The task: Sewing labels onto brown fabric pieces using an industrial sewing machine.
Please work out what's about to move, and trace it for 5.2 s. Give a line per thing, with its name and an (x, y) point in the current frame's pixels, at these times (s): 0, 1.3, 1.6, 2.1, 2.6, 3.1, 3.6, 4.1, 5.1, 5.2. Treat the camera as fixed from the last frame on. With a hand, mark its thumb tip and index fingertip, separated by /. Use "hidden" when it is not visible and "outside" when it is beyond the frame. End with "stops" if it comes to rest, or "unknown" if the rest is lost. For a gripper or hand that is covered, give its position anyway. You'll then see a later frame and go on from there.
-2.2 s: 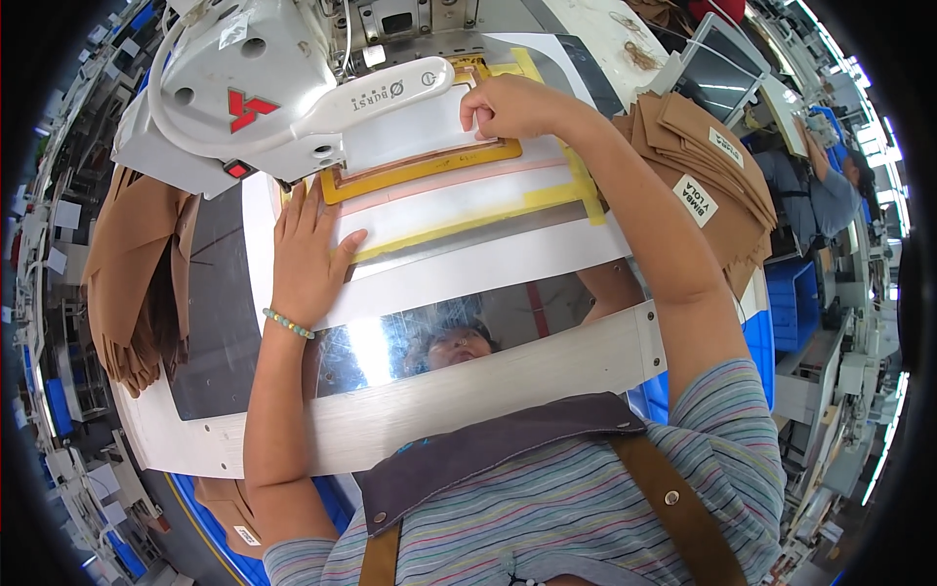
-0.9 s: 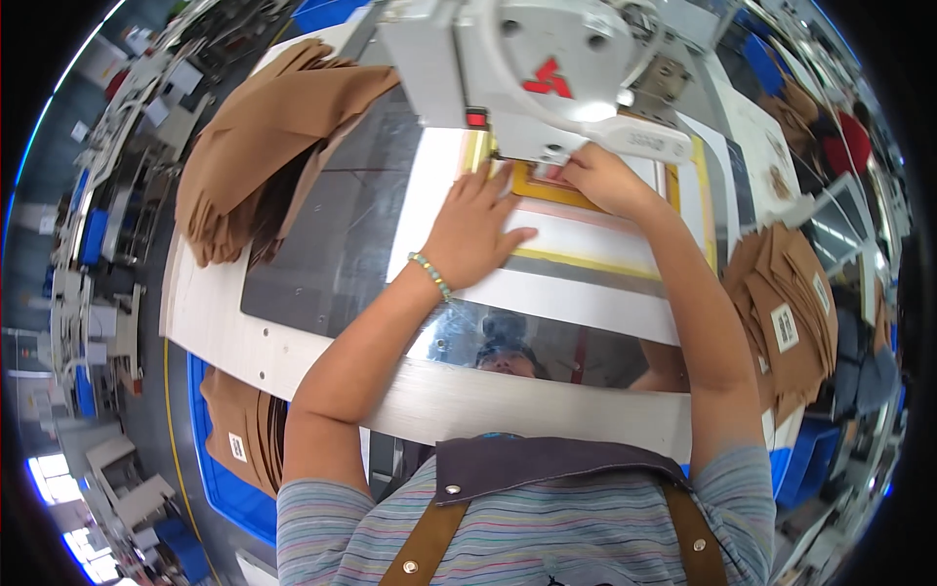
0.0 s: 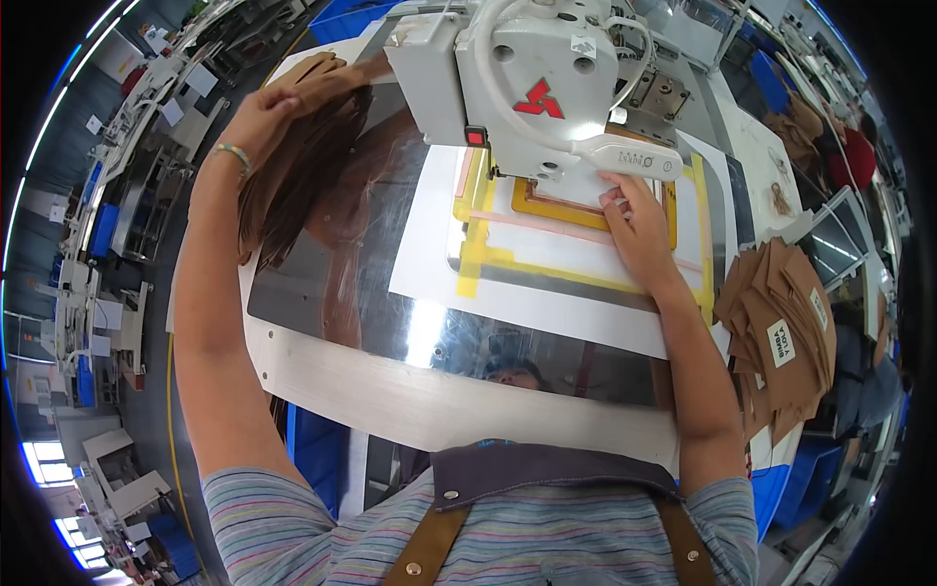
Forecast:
large brown fabric panel: (300, 100) (396, 197) (432, 198) (596, 197) (625, 199) (623, 197) (598, 196) (624, 200) (608, 206) (605, 202)
brown pocket piece with label: (810, 297) (810, 297) (810, 297) (810, 297) (810, 297) (810, 297) (810, 297) (810, 297) (684, 182) (624, 181)
left hand: (299, 111)/(300, 106) (296, 293)/(303, 276) (308, 266)/(322, 243) (448, 207)/(476, 189) (468, 225)/(487, 197) (472, 232)/(489, 199) (477, 237)/(483, 204) (455, 225)/(469, 200) (481, 204)/(491, 176) (496, 197)/(502, 173)
right hand: (609, 201)/(604, 177) (506, 235)/(504, 231) (548, 253)/(548, 253) (681, 270)/(682, 267) (673, 286)/(693, 259) (677, 283)/(701, 260) (684, 287)/(703, 260) (679, 287)/(697, 264) (710, 193)/(709, 182) (650, 179)/(645, 173)

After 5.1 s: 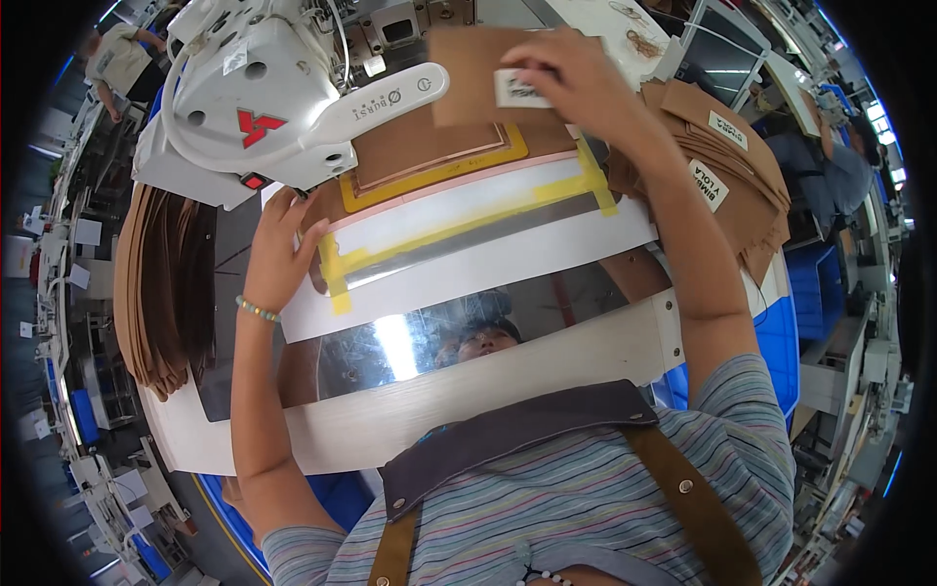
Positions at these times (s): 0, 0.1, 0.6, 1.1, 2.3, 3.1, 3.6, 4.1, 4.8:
large brown fabric panel: (425, 152) (423, 150) (448, 131) (438, 141) (429, 148) (433, 197) (447, 202) (443, 202) (429, 197)
brown pocket piece with label: (498, 79) (443, 114) (428, 134) (421, 139) (416, 141) (429, 192) (439, 196) (438, 197) (428, 194)
left hand: (317, 225)/(312, 193) (328, 209)/(324, 183) (344, 179)/(359, 154) (330, 167)/(341, 143) (308, 176)/(315, 158) (312, 225)/(314, 205) (367, 240)/(377, 206) (387, 236)/(393, 197) (385, 232)/(384, 193)
right hand: (524, 74)/(518, 63) (459, 99)/(452, 95) (409, 149)/(386, 148) (399, 174)/(364, 188) (389, 144)/(362, 142) (400, 181)/(374, 188) (511, 178)/(491, 156) (511, 173)/(493, 153) (505, 173)/(488, 149)

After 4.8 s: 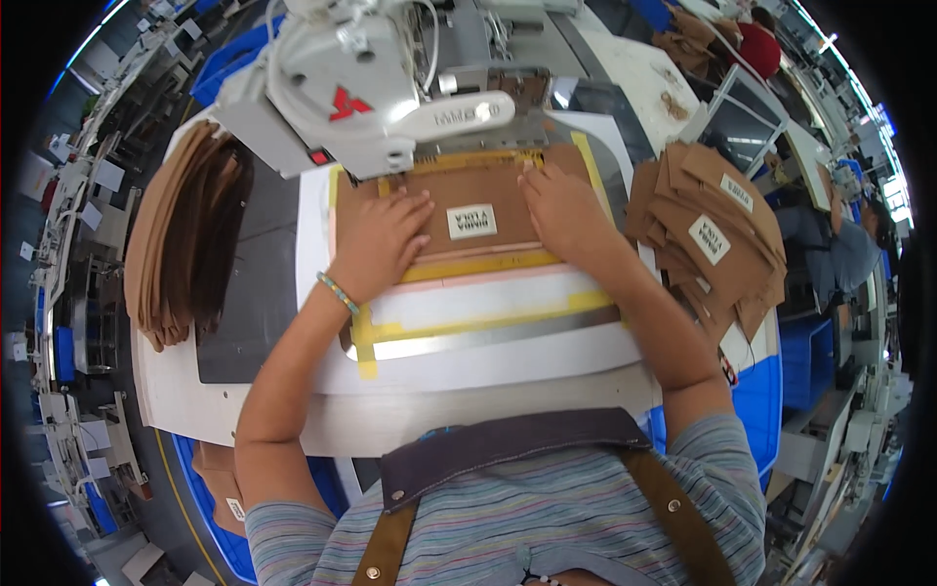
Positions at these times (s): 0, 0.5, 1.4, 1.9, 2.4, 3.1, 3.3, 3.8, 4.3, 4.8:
large brown fabric panel: (468, 217) (447, 216) (393, 229) (362, 236) (360, 230) (362, 229) (359, 228) (357, 212) (357, 190) (362, 180)
brown pocket piece with label: (468, 214) (448, 212) (385, 224) (357, 232) (357, 225) (358, 224) (356, 223) (355, 206) (356, 183) (360, 171)
left hand: (422, 239)/(429, 204) (414, 240)/(418, 208) (420, 238)/(430, 208) (403, 237)/(409, 208) (364, 259)/(378, 229) (391, 287)/(404, 251) (392, 284)/(405, 247) (392, 266)/(406, 229) (389, 227)/(404, 195) (350, 197)/(357, 178)
right hand: (539, 209)/(528, 185) (518, 208)/(506, 183) (448, 223)/(453, 209) (427, 232)/(424, 207) (448, 266)/(432, 246) (435, 293)/(417, 271) (432, 292)/(413, 264) (425, 282)/(412, 247) (445, 236)/(437, 208) (461, 218)/(453, 199)

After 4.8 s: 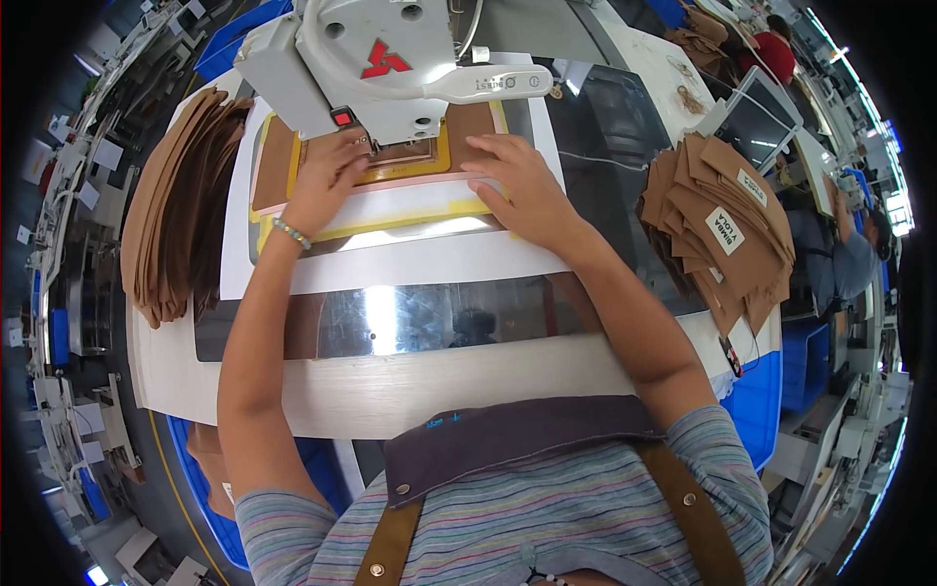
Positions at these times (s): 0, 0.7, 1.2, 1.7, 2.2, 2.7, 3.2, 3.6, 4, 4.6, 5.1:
large brown fabric panel: (373, 149) (373, 157) (443, 149) (480, 142) (156, 400) (239, 474) (235, 477) (223, 469) stops
brown pocket piece with label: (369, 142) (361, 150) (361, 150) (488, 126) (161, 381) (246, 479) (241, 493) (239, 491) stops
small translucent white strip: hidden hidden hidden hidden hidden hidden (510, 144) (460, 124) (438, 146) hidden hidden
left hand: (360, 166)/(368, 148) (272, 178)/(270, 180) (341, 169)/(333, 179) (343, 149)/(347, 148) (143, 457)/(137, 454) (261, 540)/(262, 550) (210, 438)/(199, 442) (160, 359)/(152, 345) (411, 228)/(402, 184) (428, 213)/(409, 169) (428, 214)/(410, 171)
right hand: (478, 189)/(469, 170) (528, 184)/(512, 167) (435, 217)/(436, 203) (470, 210)/(477, 203) (476, 202)/(481, 194) (486, 183)/(485, 178) (541, 139)/(530, 137) (489, 116)/(477, 116) (462, 151)/(448, 153) (532, 129)/(528, 128) (560, 150)/(548, 154)

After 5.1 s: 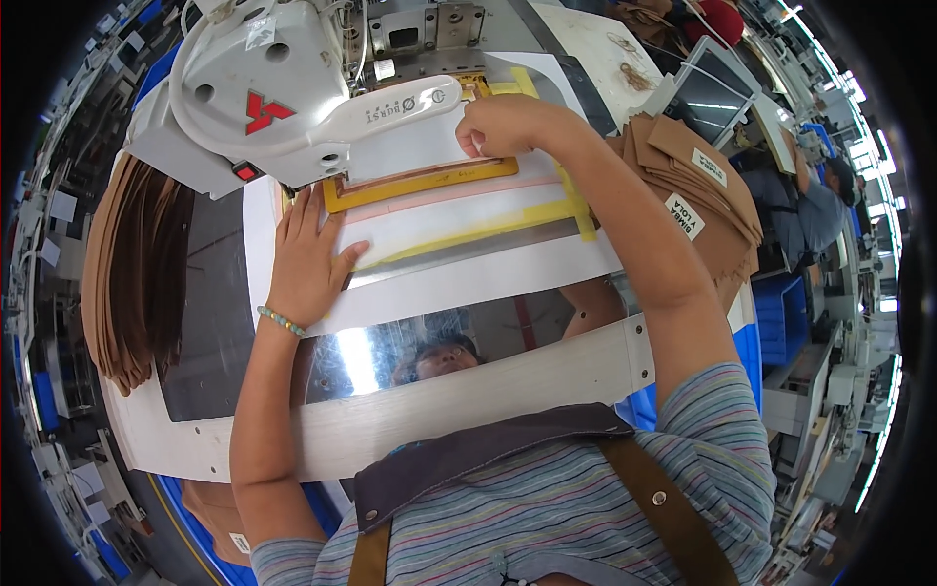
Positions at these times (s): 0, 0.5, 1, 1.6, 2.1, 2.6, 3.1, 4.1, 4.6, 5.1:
large brown fabric panel: (107, 256) (107, 256) (107, 256) (88, 245) (97, 230) (88, 249) (186, 281) (226, 256) (360, 185) (430, 158)
left hand: (361, 243)/(338, 199) (366, 241)/(343, 201) (221, 215)/(208, 193) (94, 241)/(99, 244) (80, 249)/(84, 250) (143, 240)/(148, 231) (252, 319)/(251, 292) (186, 331)/(185, 323) (281, 250)/(293, 227) (298, 252)/(306, 216)
right hand: (495, 152)/(483, 158) (393, 134)/(386, 147) (449, 148)/(431, 140) (464, 146)/(449, 139) (458, 159)/(444, 149) (463, 151)/(449, 145) (379, 247)/(360, 240) (363, 249)/(352, 245) (523, 187)/(523, 185) (545, 194)/(546, 172)

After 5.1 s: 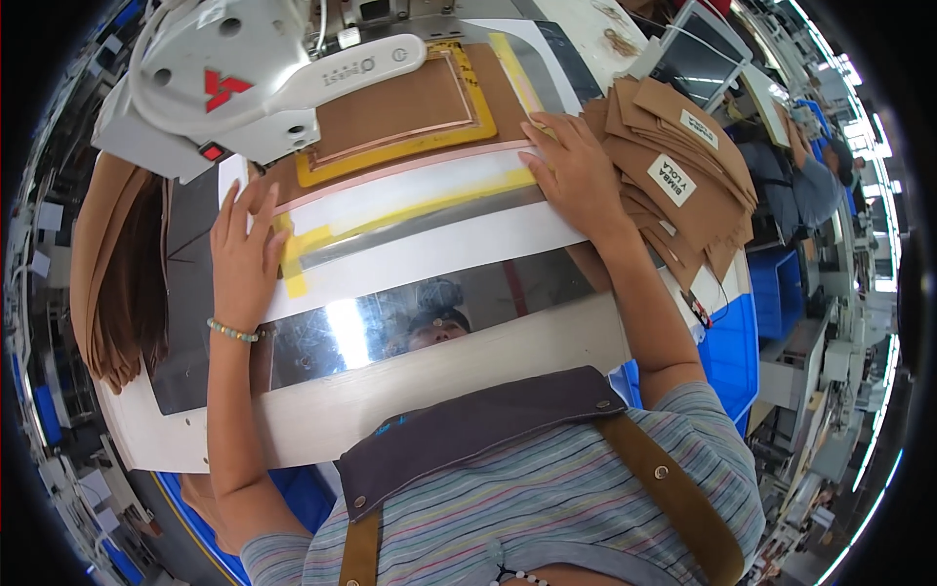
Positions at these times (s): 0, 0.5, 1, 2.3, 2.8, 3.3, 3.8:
large brown fabric panel: (395, 120) (393, 116) (376, 129) (392, 126) (388, 129) (414, 120) (409, 121)
brown pocket piece with label: (687, 123) (687, 123) (687, 123) (671, 115) (407, 100) (400, 116) (390, 123)
left hand: (274, 233)/(280, 195) (275, 231)/(280, 193) (284, 235)/(278, 207) (254, 236)/(256, 205) (274, 198)/(268, 173) (309, 165)/(318, 140) (300, 150)/(311, 123)
right hand: (526, 158)/(526, 136) (523, 165)/(529, 135) (529, 164)/(537, 132) (690, 118)/(698, 123) (423, 80)/(420, 78) (366, 135)/(345, 138) (356, 154)/(326, 165)

